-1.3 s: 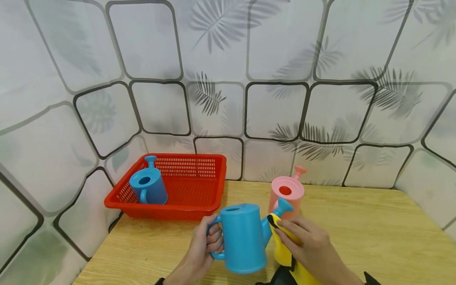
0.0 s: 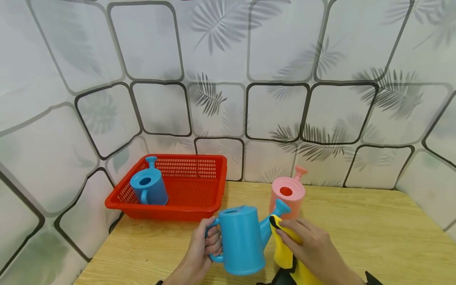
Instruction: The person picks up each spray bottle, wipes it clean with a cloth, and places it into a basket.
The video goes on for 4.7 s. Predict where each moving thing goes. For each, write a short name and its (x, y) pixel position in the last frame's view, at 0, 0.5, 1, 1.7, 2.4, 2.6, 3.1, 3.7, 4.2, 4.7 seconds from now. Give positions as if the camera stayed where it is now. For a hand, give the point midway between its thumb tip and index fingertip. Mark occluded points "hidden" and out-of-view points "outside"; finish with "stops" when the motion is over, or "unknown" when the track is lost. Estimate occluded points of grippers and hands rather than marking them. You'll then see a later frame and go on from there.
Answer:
blue plastic watering can: (242, 241) (244, 242) (243, 223) (244, 212) stops
yellow cloth with black trim: (288, 256) (308, 248) (308, 251) (308, 255) (308, 252) (308, 252) (296, 257) (295, 257) (305, 254) (309, 253)
left hand: (213, 226) (216, 228) (214, 222) (220, 218) (218, 221) stops
right hand: (278, 230) (316, 205) unknown

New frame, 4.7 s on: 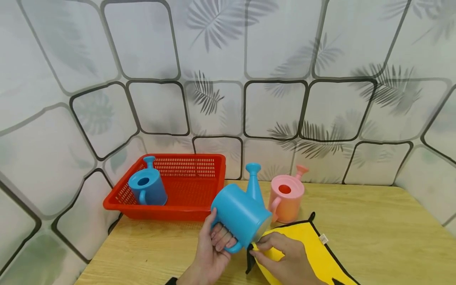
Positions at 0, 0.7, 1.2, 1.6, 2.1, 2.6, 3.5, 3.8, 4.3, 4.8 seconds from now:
yellow cloth with black trim: (308, 252) (308, 251) (309, 252) (293, 258) (293, 258) (300, 257) (304, 251) (308, 252) (294, 250) (351, 214)
left hand: (214, 221) (213, 222) (212, 222) (212, 223) (212, 223) (211, 222) (211, 224) (211, 224) (209, 226) (234, 242)
right hand: (255, 253) (255, 255) (260, 246) (272, 230) (275, 227) (268, 237) (254, 254) (259, 250) (295, 211) (344, 155)

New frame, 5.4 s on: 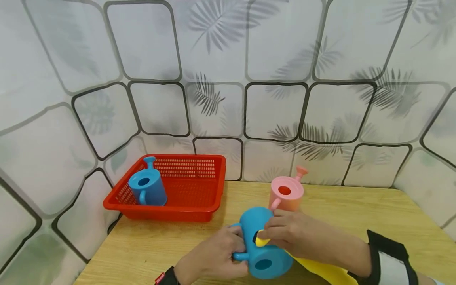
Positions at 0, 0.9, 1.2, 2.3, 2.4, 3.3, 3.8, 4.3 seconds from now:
blue plastic watering can: (263, 245) (269, 260) (274, 260) (272, 255) (271, 254) (258, 236) (259, 240) (269, 254)
yellow cloth with black trim: (326, 271) (321, 275) (325, 266) (323, 265) (324, 268) (296, 230) (296, 234) (319, 259)
left hand: (241, 261) (257, 277) outside (256, 278) (256, 275) (242, 262) (249, 264) (254, 276)
right hand: (265, 241) (261, 250) (263, 235) (269, 235) (270, 239) (270, 274) (271, 265) (275, 234)

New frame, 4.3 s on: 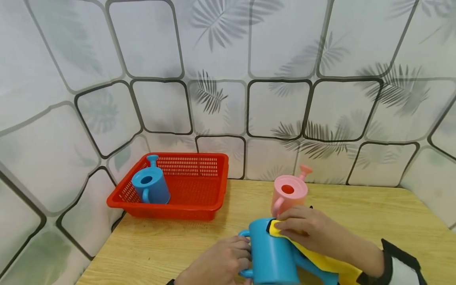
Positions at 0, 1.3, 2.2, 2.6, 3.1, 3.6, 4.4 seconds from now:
blue plastic watering can: (271, 253) (269, 249) (268, 249) (269, 250) (270, 250) (267, 245) (263, 233)
yellow cloth with black trim: (323, 260) (326, 261) (314, 251) (321, 255) (328, 254) (338, 258) (342, 257)
left hand: (256, 275) (249, 269) (246, 266) (248, 267) (250, 266) (239, 259) (238, 244)
right hand: (278, 234) (282, 242) (287, 252) (285, 236) (290, 224) (289, 226) (307, 224)

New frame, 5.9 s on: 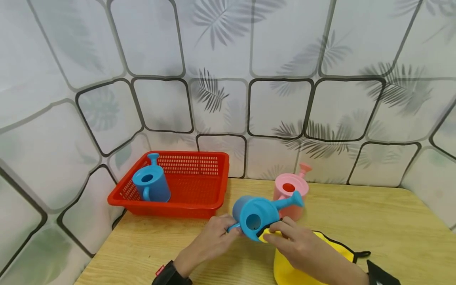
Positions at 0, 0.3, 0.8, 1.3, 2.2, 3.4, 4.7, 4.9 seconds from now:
blue plastic watering can: (256, 216) (256, 216) (252, 217) (254, 215) (255, 221) (179, 174) (179, 184) (178, 185)
yellow cloth with black trim: (303, 265) (294, 268) (292, 260) (293, 263) (293, 264) (322, 263) stops
left hand: (238, 234) (240, 237) (240, 238) (237, 233) (236, 239) (177, 187) (181, 190) (221, 197)
right hand: (270, 240) (260, 235) (269, 220) (275, 228) (277, 232) (330, 261) (332, 257) (336, 254)

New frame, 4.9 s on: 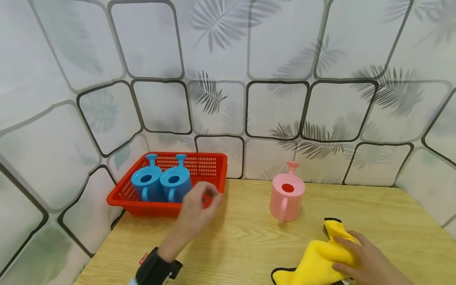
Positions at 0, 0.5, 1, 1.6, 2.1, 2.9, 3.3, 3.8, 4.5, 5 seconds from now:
yellow cloth with black trim: (321, 260) (326, 252) (320, 253) (310, 257) (308, 254) (294, 244) (294, 244) (301, 264) (304, 259) (302, 258)
pink plastic watering can: (286, 197) (286, 197) (258, 218) (274, 227) (272, 228) (262, 213) (260, 214) (262, 218) (263, 231) (261, 231)
left hand: (219, 196) (291, 219) (242, 209) (255, 208) (253, 211) (240, 208) (237, 207) (238, 210) (240, 215) (238, 215)
right hand: (332, 252) (343, 235) unknown

